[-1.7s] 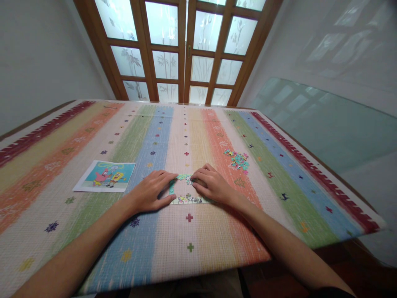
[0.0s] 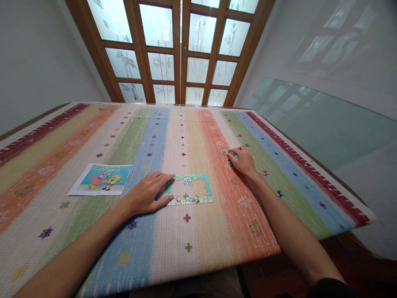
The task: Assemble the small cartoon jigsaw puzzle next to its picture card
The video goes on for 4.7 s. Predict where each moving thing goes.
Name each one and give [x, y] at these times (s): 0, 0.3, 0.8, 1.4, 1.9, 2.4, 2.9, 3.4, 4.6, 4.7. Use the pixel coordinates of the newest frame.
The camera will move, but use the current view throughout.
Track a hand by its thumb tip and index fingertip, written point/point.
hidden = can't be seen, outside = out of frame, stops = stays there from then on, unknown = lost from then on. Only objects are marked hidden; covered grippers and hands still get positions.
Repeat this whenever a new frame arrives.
teal patterned jigsaw piece: hidden hidden hidden hidden hidden [240, 157] [237, 156] [197, 187] [192, 190] [192, 190]
right hand: [229, 153]/[227, 153] [228, 153]/[227, 153] [235, 152]/[235, 153] [240, 152]/[237, 150] [242, 155]/[238, 155] [240, 159]/[238, 158] [238, 154]/[239, 156] [200, 186]/[200, 187] [196, 192]/[193, 195] [196, 192]/[193, 195]

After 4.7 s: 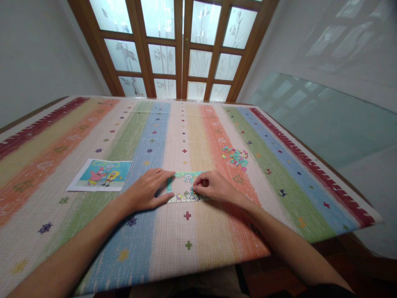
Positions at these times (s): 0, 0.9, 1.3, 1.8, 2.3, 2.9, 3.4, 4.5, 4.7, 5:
yellow patterned jigsaw piece: hidden hidden hidden hidden hidden hidden [247, 156] [243, 155] [225, 160] [202, 187]
right hand: [196, 189]/[194, 192] [196, 190]/[194, 192] [194, 193]/[193, 193] [201, 179]/[200, 184] [248, 156]/[245, 156] [248, 155]/[246, 153] [248, 158]/[244, 156] [244, 156]/[246, 157] [226, 160]/[228, 163] [203, 186]/[204, 188]

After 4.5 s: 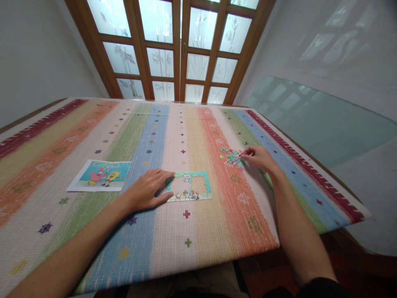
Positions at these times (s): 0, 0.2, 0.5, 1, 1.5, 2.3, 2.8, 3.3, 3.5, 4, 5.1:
yellow patterned jigsaw piece: [240, 156] [223, 160] [201, 186] [196, 189] stops
pink jigsaw piece: hidden hidden hidden hidden hidden hidden hidden [240, 154] [230, 152] [186, 185] [182, 191]
right hand: [241, 156]/[243, 157] [224, 160]/[226, 163] [202, 185]/[203, 187] [197, 189]/[196, 191] [198, 189]/[196, 192] [195, 190]/[195, 193] [231, 151]/[228, 151] [242, 154]/[241, 154] [231, 152]/[229, 149] [185, 186]/[188, 188] [184, 192]/[183, 193]

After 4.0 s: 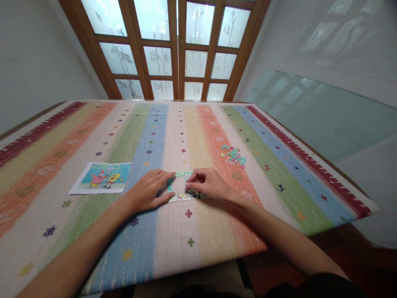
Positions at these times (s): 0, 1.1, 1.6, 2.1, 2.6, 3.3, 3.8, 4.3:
teal and pink jigsaw piece: hidden hidden hidden hidden hidden [241, 156] [240, 157] [223, 157]
right hand: [186, 186]/[189, 187] [185, 191]/[185, 192] [208, 159]/[205, 160] [245, 152]/[240, 152] [243, 152]/[236, 151] [244, 155]/[240, 155] [239, 158]/[240, 158] [223, 157]/[221, 156]

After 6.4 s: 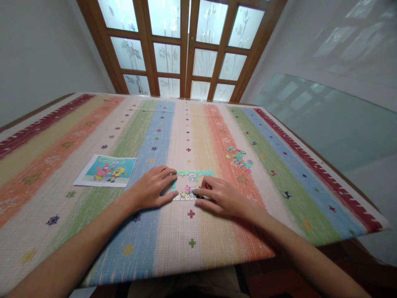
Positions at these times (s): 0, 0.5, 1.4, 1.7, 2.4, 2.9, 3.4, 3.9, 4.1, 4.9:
left hand: [177, 192]/[179, 181] [176, 192]/[178, 176] [176, 191]/[179, 171] [177, 191]/[181, 178] [181, 190]/[185, 178] [181, 190]/[185, 178] [182, 186]/[183, 180] [173, 173]/[180, 168] [171, 171]/[175, 165] [171, 175]/[177, 169]
right hand: [196, 204]/[193, 197] [195, 204]/[193, 197] [192, 194]/[188, 186] [188, 194]/[186, 183] [190, 192]/[184, 182] [190, 192]/[184, 183] [212, 173]/[205, 167] [223, 167]/[216, 165] [244, 157]/[236, 152] [240, 159]/[234, 157]

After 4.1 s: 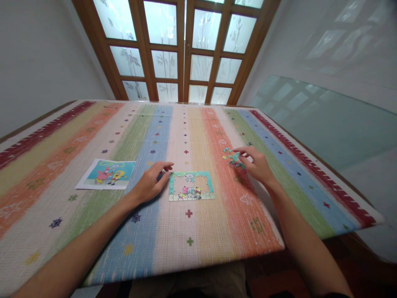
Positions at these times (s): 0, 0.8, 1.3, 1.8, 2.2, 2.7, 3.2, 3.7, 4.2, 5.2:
left hand: [169, 173]/[173, 167] [169, 176]/[175, 170] [170, 177]/[174, 171] [170, 178]/[176, 173] [170, 181]/[177, 175] stops
right hand: [240, 157]/[232, 153] [236, 159]/[231, 158] [243, 157]/[237, 158] [248, 157]/[240, 159] [243, 156]/[237, 146] [237, 154]/[232, 152] [244, 159]/[240, 156] [236, 161]/[234, 159] [244, 156]/[239, 156] [248, 155]/[243, 157]

